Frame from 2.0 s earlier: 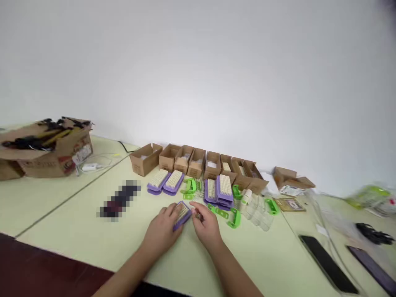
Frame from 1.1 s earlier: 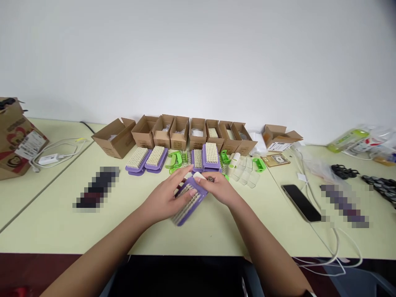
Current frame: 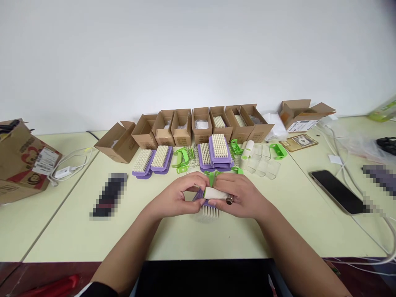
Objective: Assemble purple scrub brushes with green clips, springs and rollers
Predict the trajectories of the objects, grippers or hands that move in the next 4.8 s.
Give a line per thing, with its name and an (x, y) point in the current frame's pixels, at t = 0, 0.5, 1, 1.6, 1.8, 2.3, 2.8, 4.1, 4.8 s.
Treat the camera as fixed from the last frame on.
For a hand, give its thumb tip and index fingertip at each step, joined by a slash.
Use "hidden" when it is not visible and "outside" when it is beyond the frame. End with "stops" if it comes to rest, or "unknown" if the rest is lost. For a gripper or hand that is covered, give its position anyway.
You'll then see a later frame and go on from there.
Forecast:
purple scrub brush: (209, 205) (202, 204) outside outside outside outside outside (169, 186) (180, 187)
white roller with green ends: (215, 194) (211, 193) (215, 255) (214, 270) (216, 276) (215, 281) (223, 270) (245, 177) (244, 176)
small screwdriver: (229, 200) (226, 200) (231, 254) (229, 269) (233, 274) (231, 283) (242, 273) (252, 180) (254, 180)
left hand: (204, 203)/(206, 197) (200, 199)/(201, 191) (207, 274)/(203, 253) (208, 275)/(204, 261) (208, 280)/(205, 266) (205, 292)/(197, 281) (213, 273)/(207, 265) (165, 188)/(163, 173) (191, 211)/(173, 174)
right hand: (208, 201)/(222, 201) (206, 197)/(215, 197) (212, 267)/(226, 260) (211, 286)/(230, 281) (213, 292)/(233, 285) outside/(234, 290) (214, 274)/(236, 282) (243, 180)/(251, 173) (246, 180)/(248, 175)

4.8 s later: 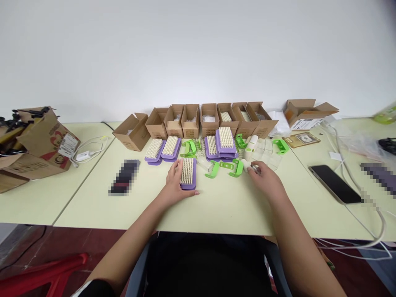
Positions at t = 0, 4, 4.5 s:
small screwdriver: (256, 169) (264, 88) (269, 111)
purple scrub brush: (226, 117) (234, 86) (239, 105)
clear plastic roller cover: hidden (217, 85) (226, 99)
green U-shaped clip: hidden (240, 91) (242, 111)
left hand: (198, 191)/(182, 159) (217, 117)/(220, 112) (224, 111)/(222, 103)
right hand: (249, 168)/(251, 165) (233, 81)/(241, 83) (236, 99)/(245, 102)

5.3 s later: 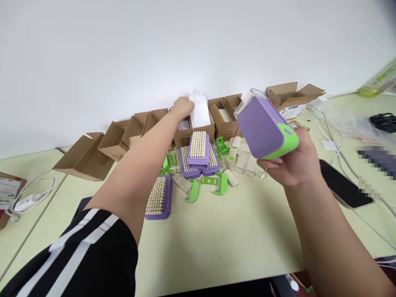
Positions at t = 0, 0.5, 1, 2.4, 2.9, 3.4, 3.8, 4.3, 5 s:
small screwdriver: (265, 172) (265, 179) (270, 176) (204, 215) (237, 194) (278, 196) (268, 194) (273, 195) (196, 213)
purple scrub brush: (265, 128) (271, 140) (238, 171) (180, 236) (180, 243) (178, 242) (182, 237) (180, 240) (177, 260)
clear plastic roller cover: (246, 100) (256, 110) (227, 130) (193, 208) (227, 185) (262, 188) (259, 189) stops
white roller with green ends: (247, 104) (251, 114) (224, 133) (205, 195) (196, 187) (193, 184) (192, 183) (193, 184) (203, 194)
green U-shaped clip: (286, 142) (293, 158) (242, 200) (161, 276) (170, 270) (169, 267) (172, 261) (171, 263) (154, 275)
white plastic wrapper: (199, 109) (202, 122) hidden (195, 127) stops
left hand: (194, 109)/(193, 107) (209, 117)/(197, 125) (224, 118)/(219, 109) (194, 247)/(189, 200) (182, 233)/(182, 195) (170, 220)/(184, 202) (170, 213)/(186, 200) (171, 216)/(187, 200) (171, 221)/(203, 219)
right hand: (280, 130)/(275, 132) (289, 144)/(284, 151) (246, 180)/(243, 165) (183, 224)/(196, 213) (216, 195)/(225, 177) (252, 196)/(272, 184) (249, 195)/(274, 179) (256, 192)/(277, 178) (178, 225)/(181, 219)

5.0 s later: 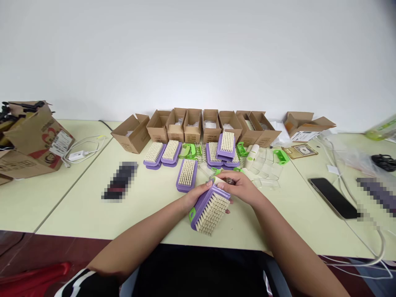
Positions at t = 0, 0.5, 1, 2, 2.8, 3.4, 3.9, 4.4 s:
small screwdriver: (230, 181) (238, 181) (229, 192) (238, 192) (261, 167) (261, 171) hidden hidden
purple scrub brush: (210, 210) (217, 200) (222, 203) (221, 206) (223, 206) (270, 285) (215, 226) (183, 191)
white roller with green ends: (220, 182) (229, 184) (226, 192) (228, 192) (253, 165) (256, 173) stops
green slotted plate: hidden hidden hidden (218, 198) (224, 201) (272, 285) hidden hidden
left hand: (211, 181)/(228, 191) (220, 183)/(223, 183) (217, 194)/(224, 188) (212, 200)/(219, 197) (232, 228)/(216, 180) outside/(252, 240) unknown
right hand: (217, 184)/(214, 185) (224, 187)/(223, 184) (220, 197)/(221, 190) (220, 198)/(222, 193) (250, 167)/(257, 168) (254, 174)/(258, 165) unknown

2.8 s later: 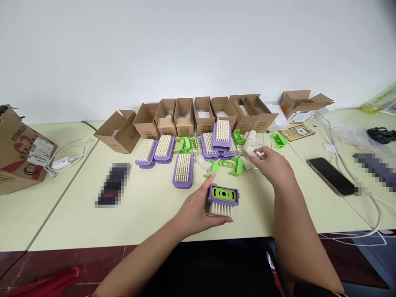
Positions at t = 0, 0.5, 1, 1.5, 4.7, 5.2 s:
purple scrub brush: (223, 200) (277, 280) (216, 224) (179, 190) hidden hidden
white roller with green ends: (251, 153) (254, 160) stops
green slotted plate: (224, 195) (280, 280) hidden hidden hidden hidden
left hand: (234, 223)/(214, 173) outside/(257, 236) unknown
right hand: (249, 155)/(255, 155) (253, 162)/(257, 153) unknown

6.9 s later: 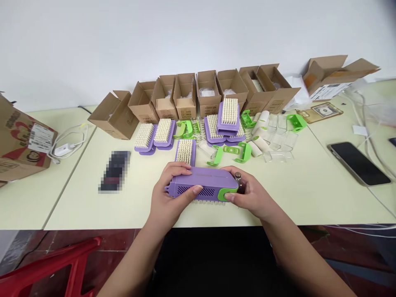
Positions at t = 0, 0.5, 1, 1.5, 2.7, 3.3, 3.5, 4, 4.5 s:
small screwdriver: (239, 181) (238, 179) (243, 184) (254, 167) (259, 172) (254, 153) (255, 151) (262, 153) (274, 149)
purple scrub brush: (203, 186) (201, 184) (197, 182) (185, 163) (188, 185) (141, 155) (131, 162) (170, 217) (205, 199)
green U-shaped clip: (228, 195) (228, 193) (226, 197) (240, 170) (248, 174) stops
metal coil spring: hidden hidden hidden (225, 157) (225, 157) (230, 158) (230, 153) (231, 153) (238, 144)
left hand: (201, 185)/(192, 176) (198, 182)/(190, 172) (193, 183)/(179, 163) (174, 153)/(172, 151) (167, 173)/(175, 166) (127, 146)/(129, 142) (118, 152)/(120, 150) (169, 204)/(164, 186) (222, 215)/(211, 182)
right hand: (223, 196)/(217, 178) (219, 195)/(213, 177) (220, 201)/(213, 173) (237, 174)/(229, 166) (238, 180)/(230, 162) (234, 157)/(229, 156) (237, 153)/(231, 152) (243, 151)/(234, 151) (255, 145)/(244, 144)

